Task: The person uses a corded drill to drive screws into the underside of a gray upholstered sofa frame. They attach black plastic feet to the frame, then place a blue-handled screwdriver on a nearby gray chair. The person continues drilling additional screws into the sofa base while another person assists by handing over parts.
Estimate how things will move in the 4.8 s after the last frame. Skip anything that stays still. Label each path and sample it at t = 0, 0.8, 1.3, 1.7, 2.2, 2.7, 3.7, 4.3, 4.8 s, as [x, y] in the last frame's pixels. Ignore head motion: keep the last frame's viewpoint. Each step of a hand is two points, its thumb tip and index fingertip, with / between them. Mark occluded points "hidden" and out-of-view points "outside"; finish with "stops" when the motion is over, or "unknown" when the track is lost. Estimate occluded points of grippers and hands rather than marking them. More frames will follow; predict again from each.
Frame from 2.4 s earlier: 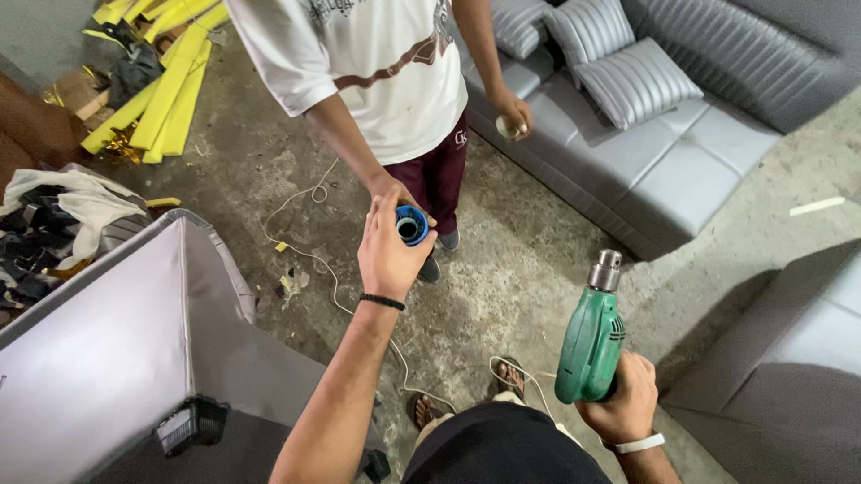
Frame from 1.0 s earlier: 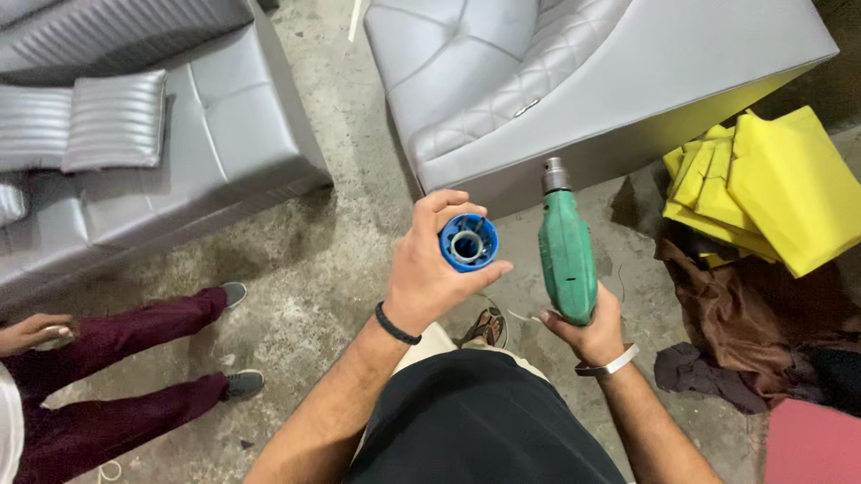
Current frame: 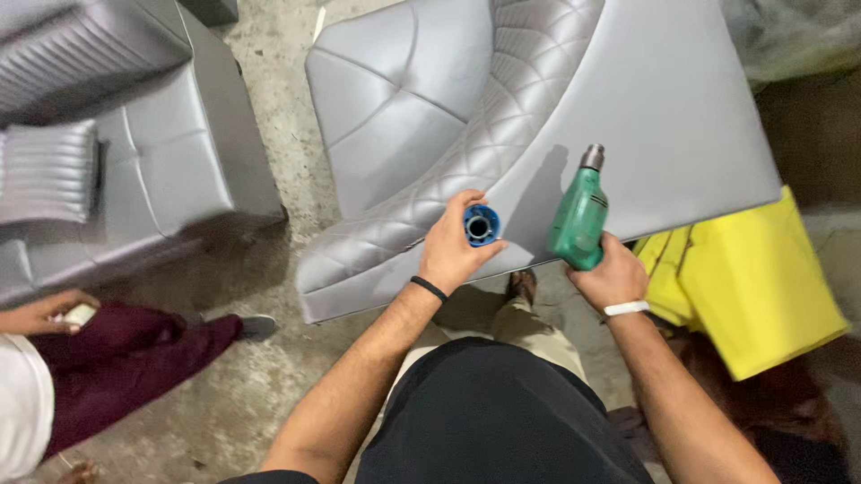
green corded drill: [581, 215] [576, 181] [583, 182] [583, 180] [578, 180] [583, 182] [589, 186] [601, 197] [601, 197]
blue screwdriver bit holder: [480, 225] [500, 215] [524, 210] [488, 216] [475, 226] [484, 218] [483, 222] [488, 221] [493, 205]
long metal screwdriver bit: hidden hidden hidden hidden hidden hidden hidden [511, 213] [559, 201]
left hand: [503, 245]/[476, 193] [510, 245]/[479, 199] [514, 229]/[506, 199] [486, 235]/[467, 210] [478, 246]/[459, 218] [495, 239]/[466, 219] [495, 238]/[466, 222] [497, 237]/[468, 220] [494, 231]/[473, 205]
right hand: [567, 268]/[592, 240] [564, 241]/[597, 201] [569, 237]/[599, 200] [569, 236]/[599, 199] [568, 235]/[599, 199] [569, 237]/[601, 198] [575, 232]/[602, 184] [511, 217]/[513, 207] [578, 170]/[577, 159]

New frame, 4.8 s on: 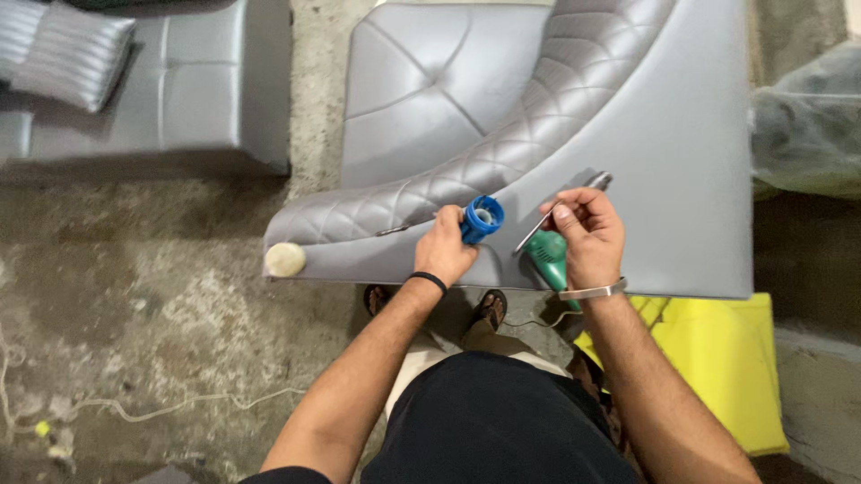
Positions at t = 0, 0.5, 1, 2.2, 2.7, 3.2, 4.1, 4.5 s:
green corded drill: [553, 243] [553, 243] [553, 243] [564, 229] [477, 335] [338, 467] outside outside
blue screwdriver bit holder: [479, 219] [494, 208] [472, 207] [472, 207] [472, 207] [472, 207] hidden hidden
long metal screwdriver bit: [534, 230] [568, 256] [534, 235] [458, 235] [379, 241] [225, 365] outside outside
left hand: [473, 244]/[460, 214] [496, 231]/[489, 210] [525, 248]/[529, 242] [460, 238]/[471, 239] [367, 228]/[383, 227] [200, 356]/[216, 347] outside outside
right hand: [559, 207]/[561, 197] [587, 229]/[599, 194] [554, 229]/[561, 214] [556, 281]/[587, 245] [495, 351]/[506, 320] [413, 417]/[386, 394] outside outside

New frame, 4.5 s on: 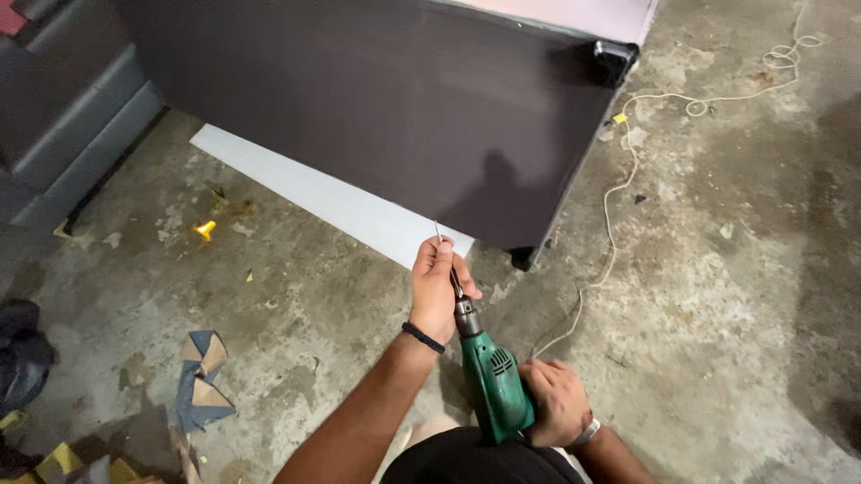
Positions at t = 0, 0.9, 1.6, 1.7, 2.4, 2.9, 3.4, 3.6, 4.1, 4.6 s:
green corded drill: [494, 380] [407, 306] [411, 300] [416, 299] [430, 283] [428, 276] [416, 282] stops
long metal screwdriver bit: [449, 263] [407, 178] [435, 171] [441, 171] [469, 158] [469, 200] [469, 250] [471, 253] [440, 180] [461, 159]
left hand: [442, 246]/[452, 247] [407, 164]/[422, 168] [441, 154]/[451, 163] [448, 154]/[458, 164] [471, 142]/[479, 154] [483, 238]/[483, 249] [463, 268]/[456, 267] [462, 271]/[456, 270] [454, 149]/[461, 175] [468, 139]/[475, 151]
right hand: [518, 414]/[517, 375] [431, 338]/[441, 310] [431, 339]/[444, 300] [432, 343]/[447, 303] [442, 334]/[463, 283] [444, 320]/[473, 280] [444, 324]/[458, 308] [442, 321]/[463, 296] [442, 325]/[452, 306] [440, 325]/[451, 302]

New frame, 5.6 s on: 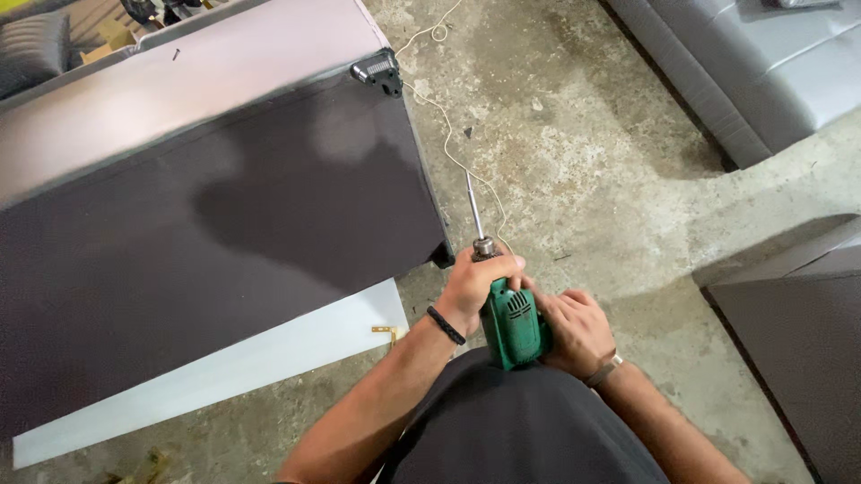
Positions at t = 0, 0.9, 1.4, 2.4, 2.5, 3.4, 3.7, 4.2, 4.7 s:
green corded drill: [513, 320] [503, 301] [501, 304] [499, 300] [497, 307] [492, 294] [481, 278] [482, 225] [464, 160]
long metal screwdriver bit: [475, 206] [455, 188] [448, 203] [453, 195] [451, 200] [433, 200] [428, 186] [439, 138] [430, 91]
left hand: [517, 260]/[512, 269] [497, 238]/[490, 252] [461, 232]/[487, 252] [496, 245]/[493, 257] [496, 246]/[491, 258] [478, 235]/[476, 244] [468, 216]/[465, 226] [472, 167]/[471, 177] [459, 118]/[459, 127]
right hand: [538, 338]/[528, 285] [533, 321]/[522, 290] [533, 319]/[526, 296] [534, 324]/[527, 292] [530, 326]/[525, 294] [529, 321]/[520, 290] [510, 314]/[500, 265] [490, 264]/[497, 227] [472, 189]/[478, 165]

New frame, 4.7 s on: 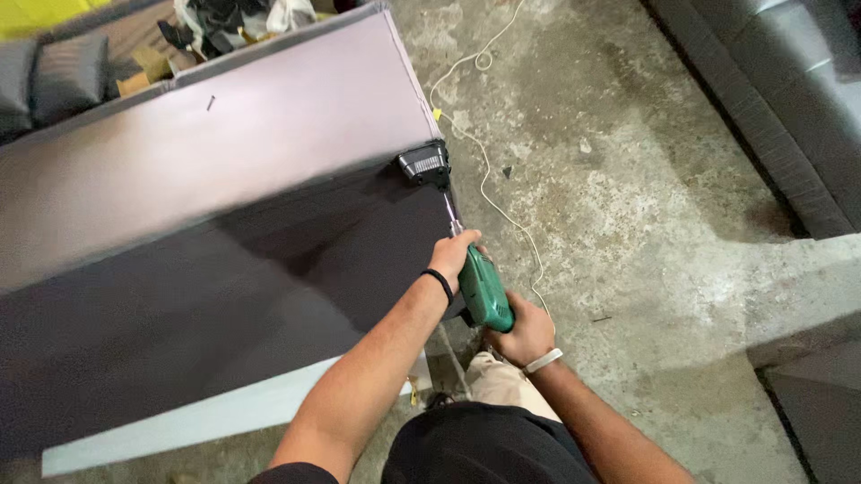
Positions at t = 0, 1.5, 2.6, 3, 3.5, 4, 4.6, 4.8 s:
green corded drill: [483, 286] [486, 282] [487, 290] [502, 296] [512, 296] [493, 300] stops
long metal screwdriver bit: [448, 206] [451, 202] [458, 209] [484, 204] [516, 195] [487, 207] [488, 219] [485, 216]
left hand: [479, 233]/[479, 240] [481, 230]/[479, 232] [485, 241]/[487, 245] [503, 228]/[508, 236] [525, 229]/[531, 243] [471, 178]/[513, 182] [474, 168]/[496, 178] [466, 166]/[488, 178]
right hand: [489, 329]/[498, 296] [475, 316]/[489, 295] [489, 329]/[496, 307] [501, 312]/[516, 283] [486, 308]/[529, 245] [475, 295]/[494, 267] [481, 302]/[495, 268] [481, 304]/[497, 271]

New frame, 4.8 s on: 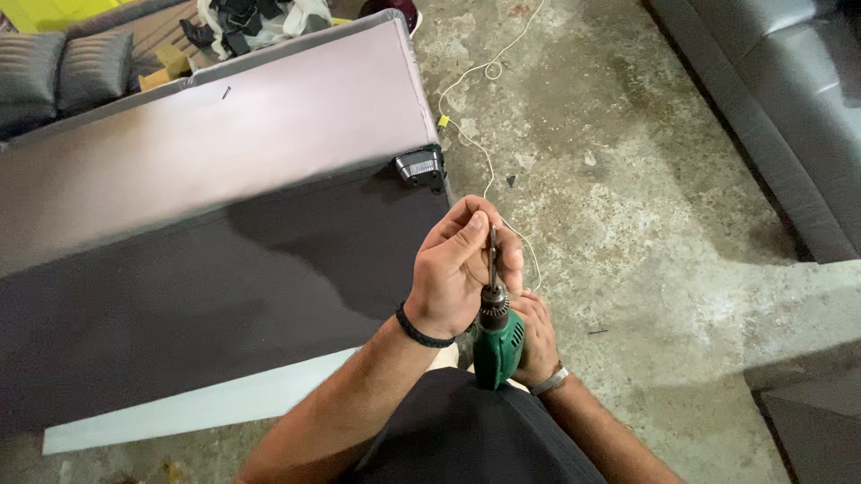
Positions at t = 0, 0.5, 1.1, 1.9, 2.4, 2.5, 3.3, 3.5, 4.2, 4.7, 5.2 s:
green corded drill: [498, 342] [467, 365] [366, 390] [377, 455] outside outside outside outside outside outside outside
long metal screwdriver bit: [492, 255] [421, 275] [277, 314] [391, 325] [536, 455] outside outside outside outside outside outside
left hand: [474, 213]/[495, 226] [393, 241]/[413, 251] [234, 294]/[255, 297] [386, 401]/[377, 408] outside outside outside outside outside outside outside
right hand: [484, 339]/[502, 308] [459, 390]/[468, 342] [378, 413]/[375, 369] [401, 466]/[416, 435] outside outside outside outside outside outside outside

